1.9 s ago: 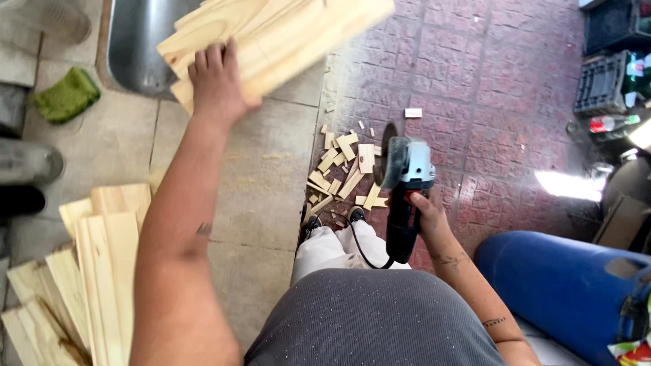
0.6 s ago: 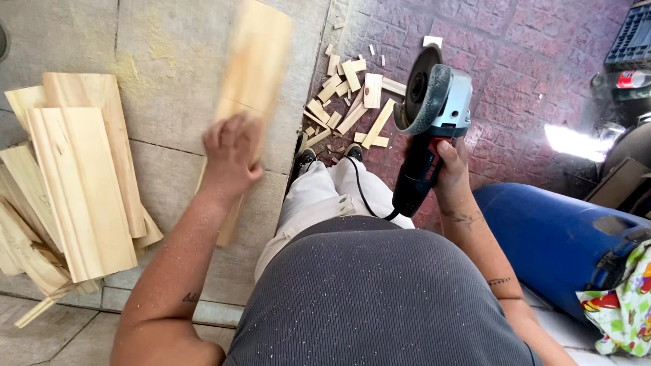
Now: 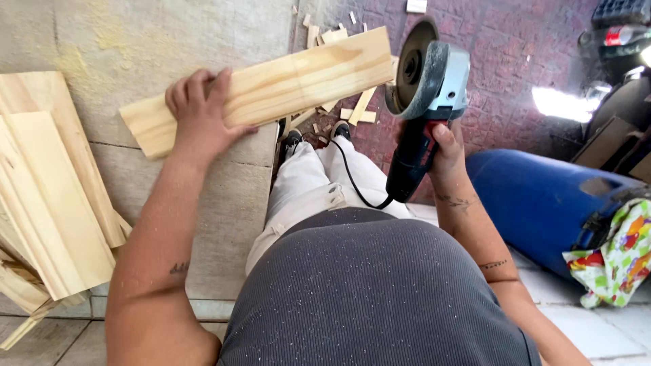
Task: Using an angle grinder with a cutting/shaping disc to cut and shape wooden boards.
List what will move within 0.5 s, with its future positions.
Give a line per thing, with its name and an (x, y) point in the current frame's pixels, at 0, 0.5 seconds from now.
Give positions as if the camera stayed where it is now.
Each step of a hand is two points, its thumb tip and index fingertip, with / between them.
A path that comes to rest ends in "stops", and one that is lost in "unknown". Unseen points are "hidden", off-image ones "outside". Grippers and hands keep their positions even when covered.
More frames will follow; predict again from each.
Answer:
pine board with dark knot: (259, 91) (287, 79)
left hand: (259, 130)/(230, 73) (283, 117)/(264, 50)

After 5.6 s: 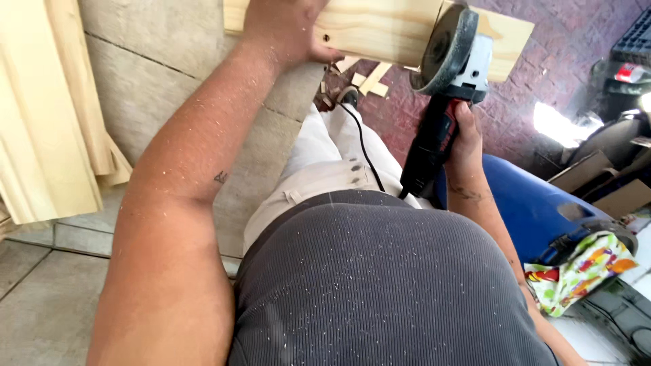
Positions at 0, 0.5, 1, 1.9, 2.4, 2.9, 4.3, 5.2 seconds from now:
angle grinder: (444, 97) (452, 102) (527, 68) outside (492, 9) (568, 64) (640, 64) (614, 45)
pine board with dark knot: hidden hidden hidden (333, 9) (337, 12) (414, 53) (493, 52) (183, 77)
right hand: (462, 101)/(444, 105) (469, 114)/(436, 115) (530, 90)/(495, 73) (494, 6)/outside (508, 33)/(470, 5) (586, 99)/(538, 43) outside/(598, 43) (621, 84)/(579, 35)

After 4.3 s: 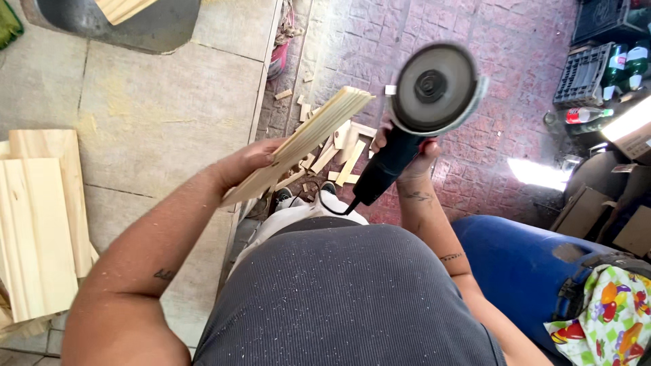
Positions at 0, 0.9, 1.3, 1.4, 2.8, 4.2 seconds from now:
angle grinder: (415, 127) (387, 122) (352, 123) (353, 122) (356, 144) (367, 153)
pine board with dark knot: (297, 144) (162, 200) (135, 221) (128, 209) stops
pine board with arched grain: (122, 8) (122, 8) (122, 8) (122, 8) (122, 8) outside
left hand: (273, 166)/(302, 155) (175, 210)/(117, 209) (183, 197)/(149, 183) (211, 185)/(190, 167) (349, 152)/(345, 154) (188, 12)/outside
right hand: (440, 146)/(389, 122) (397, 142)/(373, 121) (375, 137)/(344, 123) (369, 138)/(344, 121) (357, 156)/(360, 150) (364, 159)/(371, 148)

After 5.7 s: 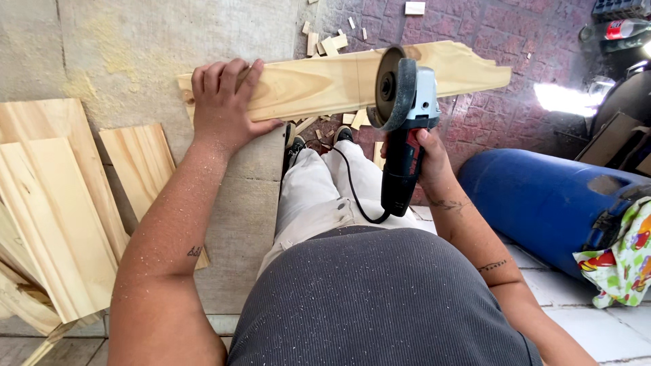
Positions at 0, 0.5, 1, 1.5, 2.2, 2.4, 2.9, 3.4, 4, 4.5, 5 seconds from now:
angle grinder: (406, 130) (400, 116) (400, 114) (396, 109) (396, 99) (396, 96) (396, 103) (397, 110) (395, 121) (401, 133) (405, 111)
pine board with arched grain: (341, 83) (335, 87) (327, 85) (322, 86) (317, 86) (317, 86) (318, 88) (316, 90) (316, 91) (275, 93) (274, 96)
right hand: (418, 133)/(391, 132) (414, 117)/(386, 128) (415, 113)/(387, 121) (410, 111)/(387, 119) (410, 96)/(386, 108) (410, 94)/(385, 107) (411, 101)/(385, 113) (412, 109)/(385, 118) (409, 121)/(386, 126) (415, 135)/(391, 143) (421, 114)/(395, 119)

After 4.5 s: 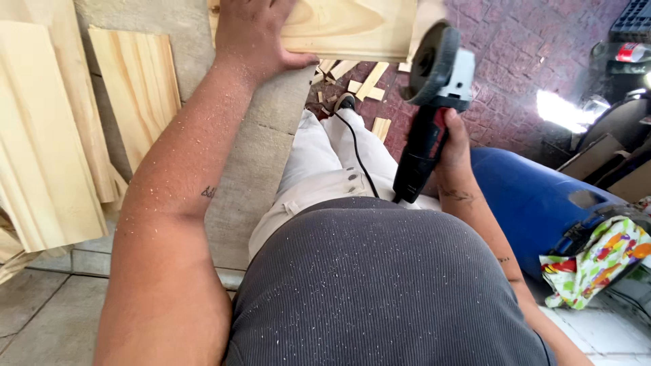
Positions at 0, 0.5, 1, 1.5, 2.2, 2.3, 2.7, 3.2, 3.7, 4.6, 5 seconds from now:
angle grinder: (433, 108) (447, 84) (442, 63) (443, 55) (453, 44) (455, 42) (481, 66) (503, 73) (521, 57) (524, 94) (494, 99)
pine board with arched grain: (315, 26) (324, 32) (313, 33) (312, 28) (313, 30) (313, 30) (313, 32) (61, 33) (43, 150) (121, 117) (121, 117)
pine board with pencil line: hidden hidden hidden hidden hidden hidden hidden hidden hidden outside (233, 20)
left hand: (313, 65)/outside (310, 70)/outside (308, 71)/outside (310, 68)/outside (312, 66)/outside (314, 65)/outside (308, 73)/outside (136, 85)/(15, 70) (115, 60)/outside outside outside
right hand: (450, 113)/(418, 118) (466, 90)/(432, 91) (462, 64)/(427, 75) (464, 56)/(427, 67) (478, 33)/(436, 47) (480, 30)/(439, 44) (516, 60)/(462, 68) (533, 78)/(483, 83) (537, 60)/(506, 57) (540, 102)/(520, 83) (513, 107)/(501, 86)

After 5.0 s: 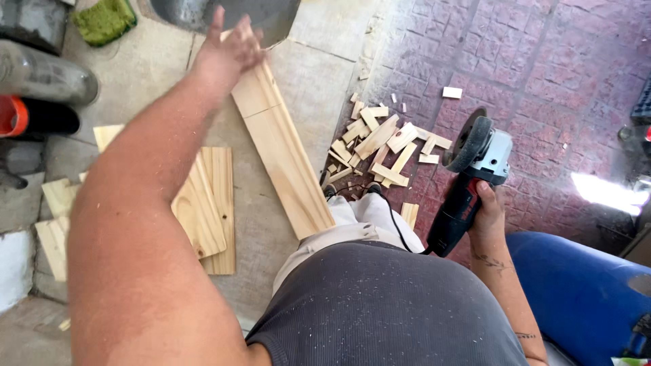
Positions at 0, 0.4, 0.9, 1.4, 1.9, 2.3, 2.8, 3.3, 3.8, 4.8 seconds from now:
angle grinder: (468, 179) (477, 169) (486, 172) (472, 181) (449, 171) (438, 154) (433, 149) (433, 148) (431, 142) (427, 160)
pine board with pencil line: (277, 137) (276, 131) (338, 150) (348, 134) (361, 131) (367, 130) (366, 131) (365, 129) (366, 130) hidden
left hand: (213, 73)/(268, 52) (319, 159)/(278, 128) (320, 188)/(351, 154) (320, 156)/(320, 109) (343, 156)/(338, 104) (347, 154)/(343, 102) stops
right hand: (481, 184)/(474, 170) (487, 171)/(477, 164) (502, 178)/(485, 167) (484, 191)/(478, 170) (464, 172)/(438, 177) (452, 154)/(426, 162) (448, 150)/(422, 159) (447, 147)/(422, 156) (445, 137)/(422, 148) (441, 158)/(420, 164)

